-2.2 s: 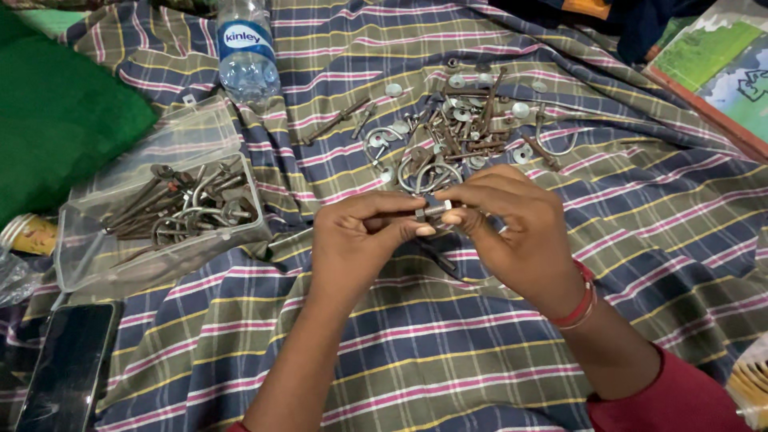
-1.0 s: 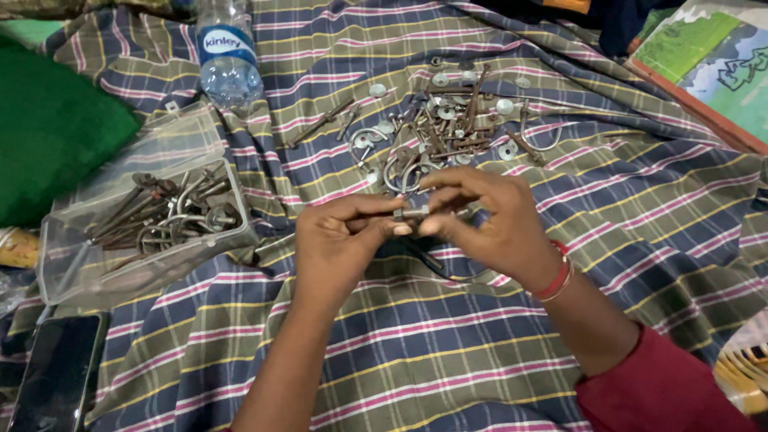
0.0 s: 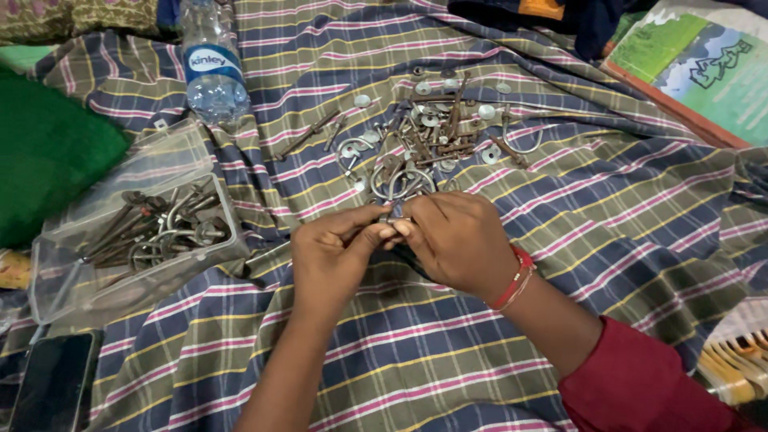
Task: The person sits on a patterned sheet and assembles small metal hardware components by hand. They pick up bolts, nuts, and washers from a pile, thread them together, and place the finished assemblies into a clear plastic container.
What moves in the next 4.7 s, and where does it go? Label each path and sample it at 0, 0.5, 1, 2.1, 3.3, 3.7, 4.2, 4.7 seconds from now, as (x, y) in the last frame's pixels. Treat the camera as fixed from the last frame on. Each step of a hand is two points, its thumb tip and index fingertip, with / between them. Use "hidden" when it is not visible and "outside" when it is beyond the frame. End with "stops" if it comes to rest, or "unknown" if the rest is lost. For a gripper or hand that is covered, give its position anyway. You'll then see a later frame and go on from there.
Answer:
short steel hex bolt with nut: (394, 221) (403, 214) (407, 231) (400, 216) (395, 233) stops
left hand: (383, 227)/(385, 210) (392, 229)/(390, 197) (407, 237)/(403, 213) (395, 211)/(395, 240) (370, 207)/(387, 246) (369, 208)/(387, 235) (368, 208)/(372, 246) (370, 210)/(368, 250)
right hand: (398, 223)/(412, 221) (422, 193)/(401, 226) (417, 204)/(402, 240) (409, 205)/(411, 245) (401, 245)/(398, 220) (394, 248)/(402, 223) stops

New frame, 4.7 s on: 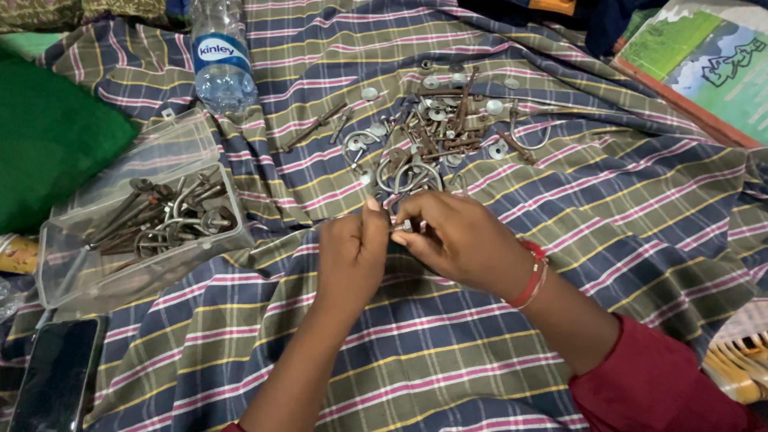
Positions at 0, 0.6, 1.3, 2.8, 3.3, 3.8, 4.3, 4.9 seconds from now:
short steel hex bolt with nut: (402, 226) (406, 235) (387, 231) (397, 224) (396, 228) (393, 224) (396, 222) (258, 211)
left hand: (375, 201)/(373, 241) (374, 200)/(380, 232) (363, 195)/(386, 227) (371, 199)/(377, 235) (368, 199)/(390, 234) (358, 198)/(384, 233) (371, 201)/(391, 226) (301, 191)/(286, 172)
right hand: (397, 242)/(404, 218) (412, 235)/(403, 215) (397, 246)/(401, 219) (395, 240)/(402, 212) (400, 243)/(406, 221) (401, 232)/(394, 204) (403, 233)/(393, 203) (411, 254)/(405, 218)

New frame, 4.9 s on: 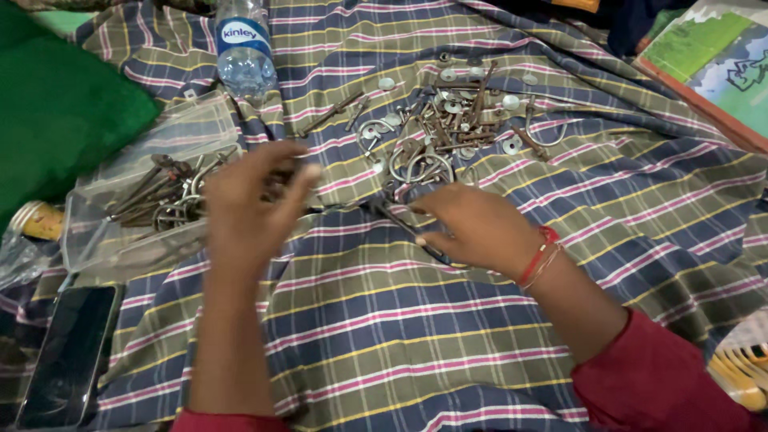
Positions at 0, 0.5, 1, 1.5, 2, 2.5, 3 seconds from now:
left hand: (318, 171)/(304, 152) (130, 200)/(119, 179) (100, 185)/(93, 158) (167, 163)/(159, 158) (165, 167)/(158, 162) (152, 169)/(144, 167) (286, 172)/(280, 162)

